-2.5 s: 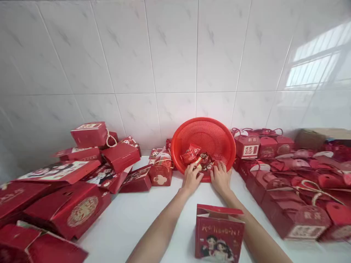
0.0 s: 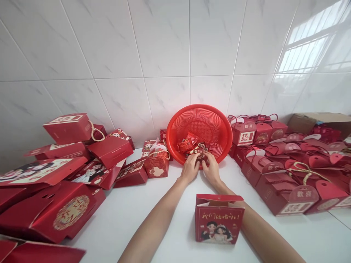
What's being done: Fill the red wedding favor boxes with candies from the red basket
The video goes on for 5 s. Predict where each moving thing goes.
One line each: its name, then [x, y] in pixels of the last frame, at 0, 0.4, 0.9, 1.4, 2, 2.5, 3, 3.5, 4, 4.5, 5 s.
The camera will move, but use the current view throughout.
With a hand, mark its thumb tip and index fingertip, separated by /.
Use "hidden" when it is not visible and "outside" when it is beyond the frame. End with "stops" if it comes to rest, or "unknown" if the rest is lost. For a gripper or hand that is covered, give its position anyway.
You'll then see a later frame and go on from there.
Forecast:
left hand: [197, 162]/[201, 154] [196, 163]/[196, 149] [195, 161]/[196, 155] [201, 160]/[195, 151] [196, 162]/[194, 155] [197, 163]/[192, 159] [196, 165]/[191, 161] [199, 162]/[200, 155] [200, 163]/[200, 158] [197, 158]/[198, 152] [201, 158]/[198, 154]
right hand: [204, 161]/[201, 153] [204, 160]/[198, 156] [197, 160]/[197, 157] [201, 155]/[202, 161] [207, 154]/[205, 149] [205, 157]/[206, 148] [205, 155]/[207, 153] [205, 148]/[205, 146] [202, 157]/[201, 157] [205, 152]/[204, 154] [201, 150]/[202, 149]

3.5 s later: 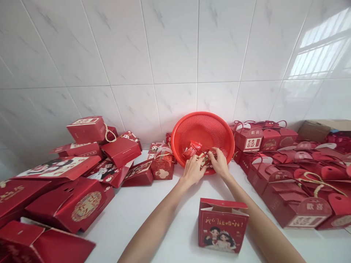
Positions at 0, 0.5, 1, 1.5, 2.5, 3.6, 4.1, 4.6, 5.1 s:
handful of red wrapped candies: hidden [209, 158] [207, 158] [204, 157] [214, 150] [212, 145] [212, 153] [214, 152] [205, 153]
left hand: [203, 166]/[205, 159] [205, 167]/[205, 162] [202, 162]/[204, 156] [205, 162]/[204, 158] [198, 160]/[200, 155] [197, 165]/[202, 161] [199, 163]/[199, 152] [203, 162]/[203, 155] [201, 151]/[201, 153]
right hand: [210, 152]/[210, 150] [207, 161]/[206, 161] [210, 156]/[209, 158] [206, 154]/[207, 153] [213, 163]/[211, 155] [213, 144]/[215, 147] [209, 145]/[211, 149] [214, 140]/[211, 149] [204, 148]/[204, 153]

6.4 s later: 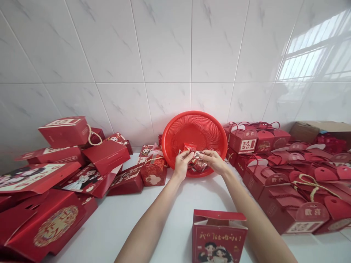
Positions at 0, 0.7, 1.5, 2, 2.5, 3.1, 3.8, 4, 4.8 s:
handful of red wrapped candies: [198, 156] [200, 157] [200, 159] [201, 157] [212, 153] [208, 157] [205, 161] [203, 164] [204, 168]
left hand: [195, 152]/[195, 153] [200, 157]/[198, 154] [200, 160]/[200, 158] [197, 153]/[197, 155] [189, 171]/[192, 162] [190, 164]/[194, 159] [187, 161]/[194, 156] [187, 166]/[192, 158] [190, 174]/[191, 169]
right hand: [199, 155]/[198, 157] [200, 155]/[200, 159] [199, 159]/[200, 160] [201, 156]/[202, 157] [211, 149]/[212, 150] [203, 154]/[206, 154] [200, 169]/[200, 168] [203, 169]/[201, 170] [208, 176]/[205, 175]

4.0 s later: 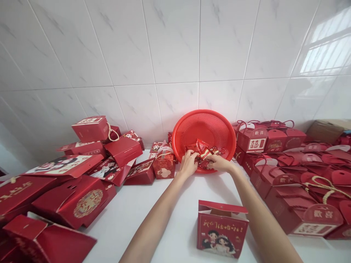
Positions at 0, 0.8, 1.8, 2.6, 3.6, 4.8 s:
handful of red wrapped candies: [210, 161] [210, 165] [211, 158] [214, 153] [213, 154] [220, 149]
dark red candy packet: hidden hidden [209, 199] [211, 193] [204, 165] [207, 168]
left hand: [194, 162]/[199, 155] [196, 170]/[197, 165] [202, 161]/[206, 159] [215, 199]/[219, 194] [204, 169]/[203, 162] [203, 173]/[203, 172]
right hand: [209, 166]/[207, 167] [214, 173]/[211, 172] [211, 159]/[213, 160] [213, 151]/[217, 154] [210, 156]/[212, 158] [215, 147]/[218, 150]

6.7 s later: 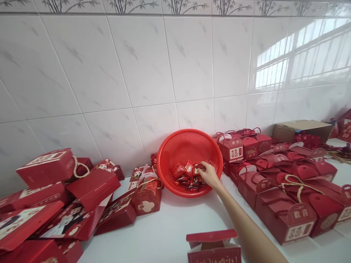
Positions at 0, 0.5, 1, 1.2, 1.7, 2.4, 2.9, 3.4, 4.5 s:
right hand: [199, 169]/[202, 171] [199, 169]/[200, 170] [200, 169]/[201, 170] [199, 168]/[201, 170] [198, 168]/[202, 170] [198, 163]/[200, 164] [197, 164]/[200, 166] [191, 174]/[194, 172] [198, 164]/[200, 164]

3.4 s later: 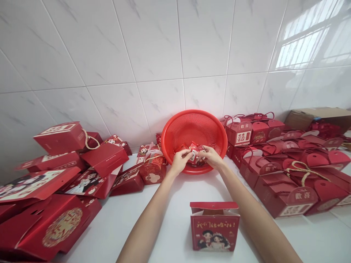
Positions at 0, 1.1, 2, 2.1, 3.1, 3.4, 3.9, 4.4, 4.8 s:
handful of red wrapped candies: [201, 152] [204, 150] [204, 151] [204, 151] [202, 151] [204, 151] [204, 152] [204, 151] [206, 148]
left hand: [193, 153]/[194, 150] [181, 150]/[182, 147] [182, 161]/[188, 157] [183, 158]/[188, 154] [187, 154]/[191, 150] [185, 165]/[190, 158] [185, 157]/[189, 156] [182, 151]/[186, 150] [179, 147]/[180, 145]
right hand: [195, 153]/[198, 151] [202, 144]/[204, 144] [202, 145]/[203, 145] [201, 145]/[202, 145] [196, 152]/[202, 150] [199, 148]/[204, 147] [199, 149]/[205, 148] [198, 152]/[202, 148] [200, 143]/[203, 143]

